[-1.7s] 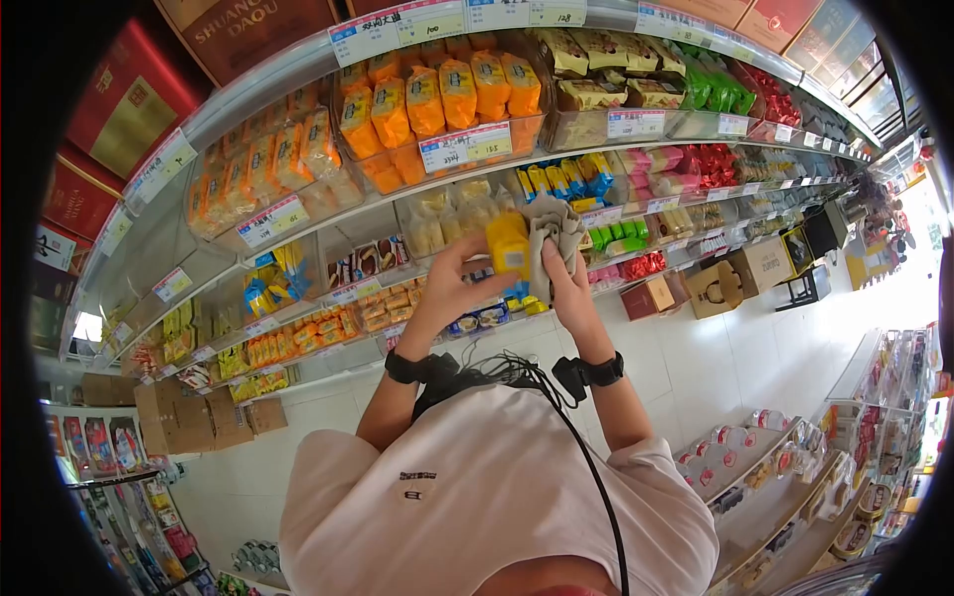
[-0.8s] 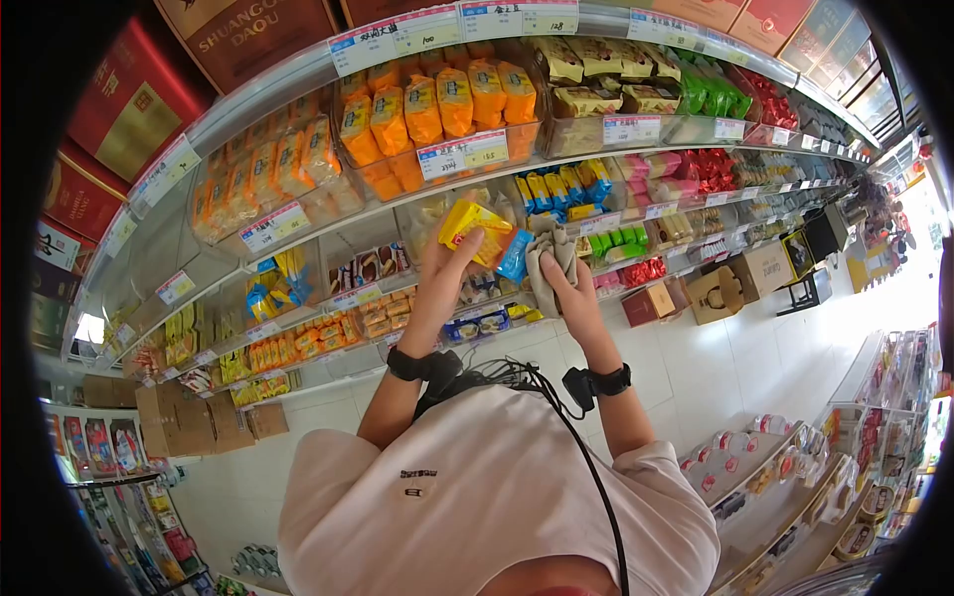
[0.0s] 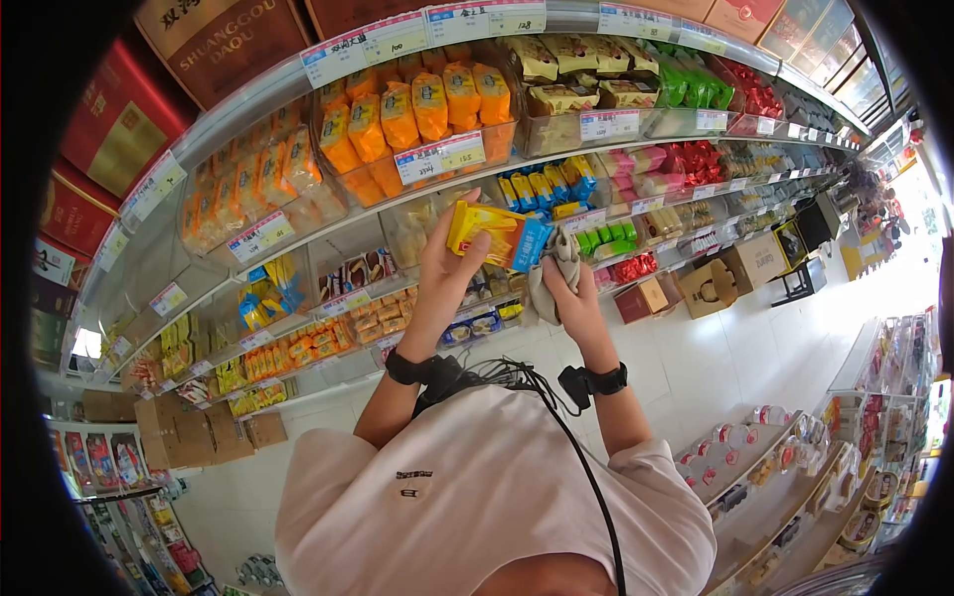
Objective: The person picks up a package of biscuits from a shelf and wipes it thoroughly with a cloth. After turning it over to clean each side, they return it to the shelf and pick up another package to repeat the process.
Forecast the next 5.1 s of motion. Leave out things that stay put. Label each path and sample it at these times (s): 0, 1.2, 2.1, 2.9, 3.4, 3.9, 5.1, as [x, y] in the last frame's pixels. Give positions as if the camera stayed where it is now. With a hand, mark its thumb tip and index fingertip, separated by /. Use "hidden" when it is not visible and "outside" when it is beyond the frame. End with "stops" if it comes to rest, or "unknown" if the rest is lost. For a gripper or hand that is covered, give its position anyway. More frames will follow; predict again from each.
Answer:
gray-beige cloth: [555, 273] [598, 263] [613, 260] [479, 276] [341, 354] [359, 367] [571, 288]
yellow and blue biscuit package: [496, 237] [550, 249] [572, 230] [433, 295] [299, 303] [235, 309] [265, 314]
left hand: [487, 235]/[477, 194] [537, 268]/[541, 220] [568, 207]/[566, 204] [434, 272]/[442, 261] [276, 302]/[290, 285] [245, 304]/[226, 308] [441, 240]/[446, 243]
right hand: [542, 266]/[536, 264] [599, 253]/[570, 238] [600, 270]/[598, 256] [481, 272]/[472, 269] [352, 369]/[339, 339] [360, 376]/[356, 355] [600, 277]/[571, 267]

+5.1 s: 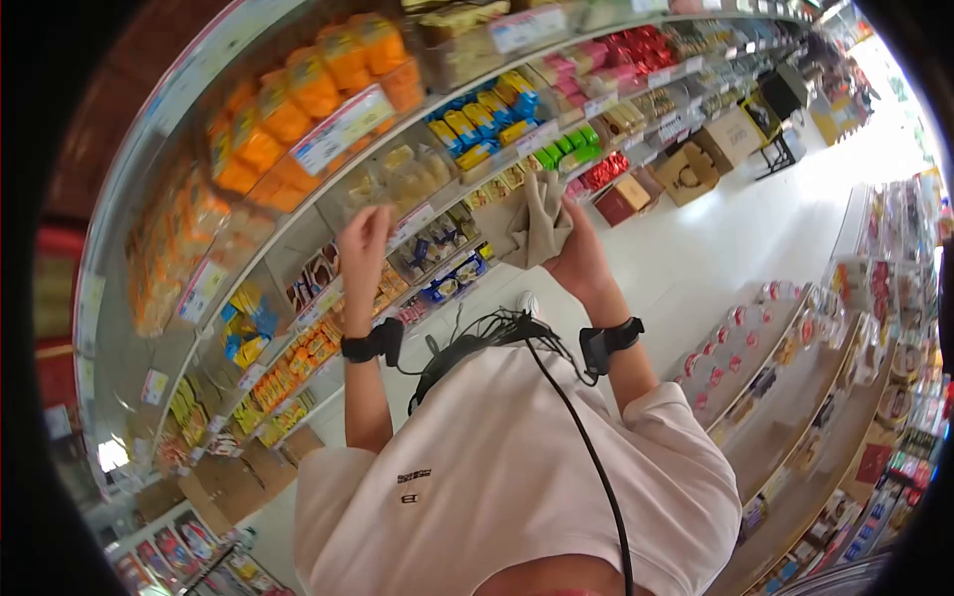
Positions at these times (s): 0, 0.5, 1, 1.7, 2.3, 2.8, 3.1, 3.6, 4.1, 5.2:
gray-beige cloth: [538, 219] [637, 201] [658, 193] [629, 185] [535, 163] [495, 200] [494, 174] [476, 173] [473, 186] [476, 220]
yellow and blue biscuit package: hidden hidden hidden [505, 111] [501, 183] [445, 237] [445, 224] [422, 209] [423, 223] [408, 232]
left hand: [381, 213]/[388, 213] [463, 100]/[437, 81] [444, 100]/[434, 70] [518, 129]/[501, 92] [519, 226]/[499, 147] [463, 270]/[440, 194] [459, 260]/[427, 202] [439, 242]/[403, 191] [445, 243]/[402, 197] [420, 271]/[382, 211]
right hand: [567, 199]/[532, 195] [670, 198]/[645, 188] [686, 192]/[667, 184] [656, 181]/[635, 174] [533, 162]/[517, 155] [481, 198]/[474, 190] [477, 186]/[470, 173] [458, 191]/[453, 178] [454, 204]/[449, 182] [463, 192]/[451, 193]

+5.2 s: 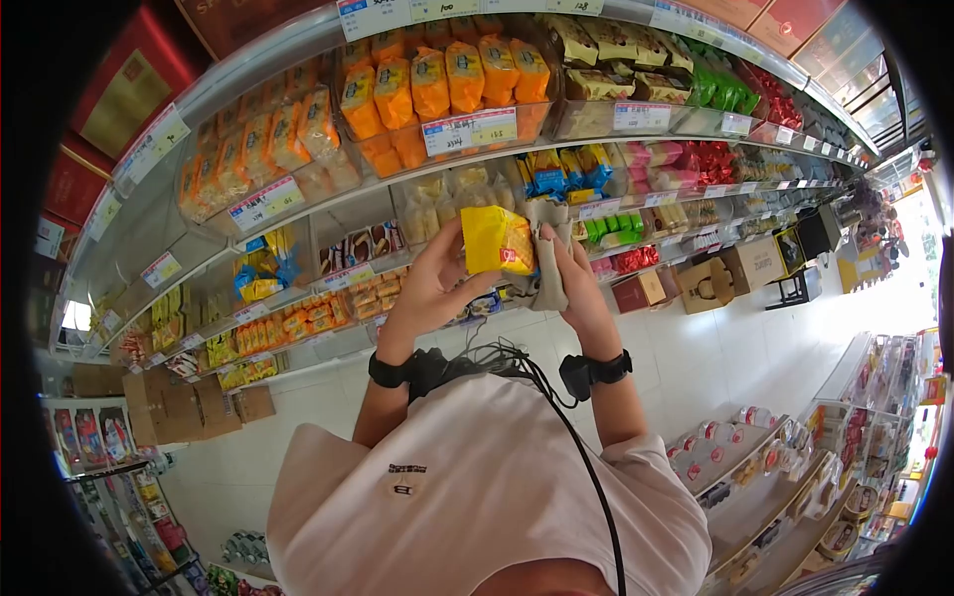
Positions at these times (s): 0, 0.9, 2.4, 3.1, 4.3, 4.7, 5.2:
gray-beige cloth: [549, 256] [548, 265] [583, 245] [568, 260] [559, 225] [542, 238] [521, 247]
yellow and blue biscuit package: [498, 241] [487, 243] [516, 251] [502, 253] [510, 260] [503, 270] [468, 259]
left hand: [495, 279]/[483, 214] [479, 239]/[473, 204] [518, 271]/[496, 196] [508, 266]/[481, 194] [526, 282]/[509, 235] [517, 297]/[509, 245] [471, 291]/[448, 226]
right hand: [551, 229]/[533, 226] [539, 256]/[530, 250] [572, 236]/[558, 223] [552, 264]/[554, 255] [551, 234]/[556, 212] [525, 251]/[520, 239] [499, 250]/[492, 241]

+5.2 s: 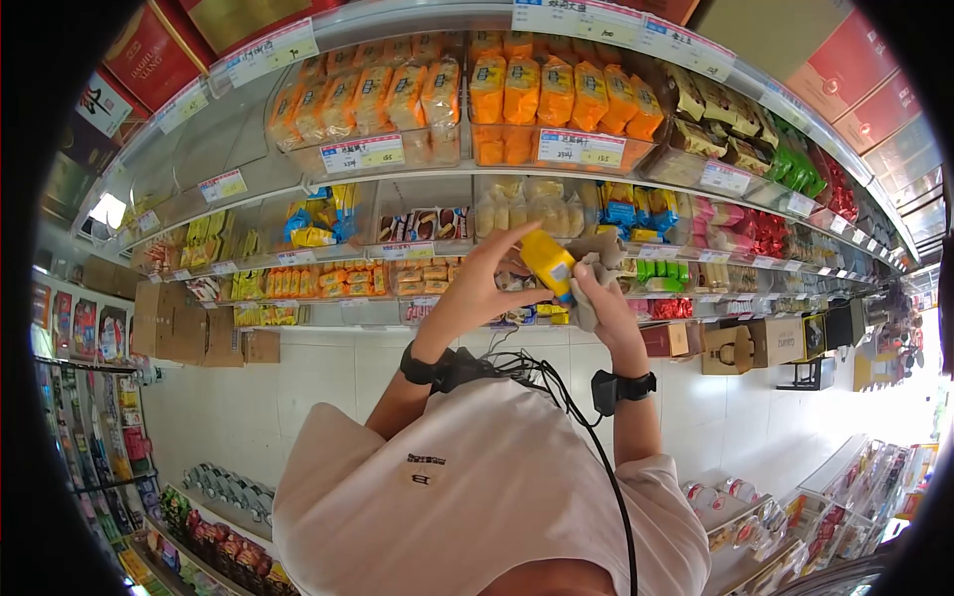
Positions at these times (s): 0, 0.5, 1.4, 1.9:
gray-beige cloth: [596, 268] [559, 242] [598, 292] [670, 329]
yellow and blue biscuit package: [549, 265] [486, 264] [521, 246] [617, 272]
left hand: [547, 296]/[543, 229] [498, 290]/[484, 240] [525, 253]/[512, 224] [624, 282]/[615, 253]
right hand: [578, 265]/[569, 256] [543, 237]/[536, 241] [617, 274]/[591, 267] [683, 321]/[667, 309]

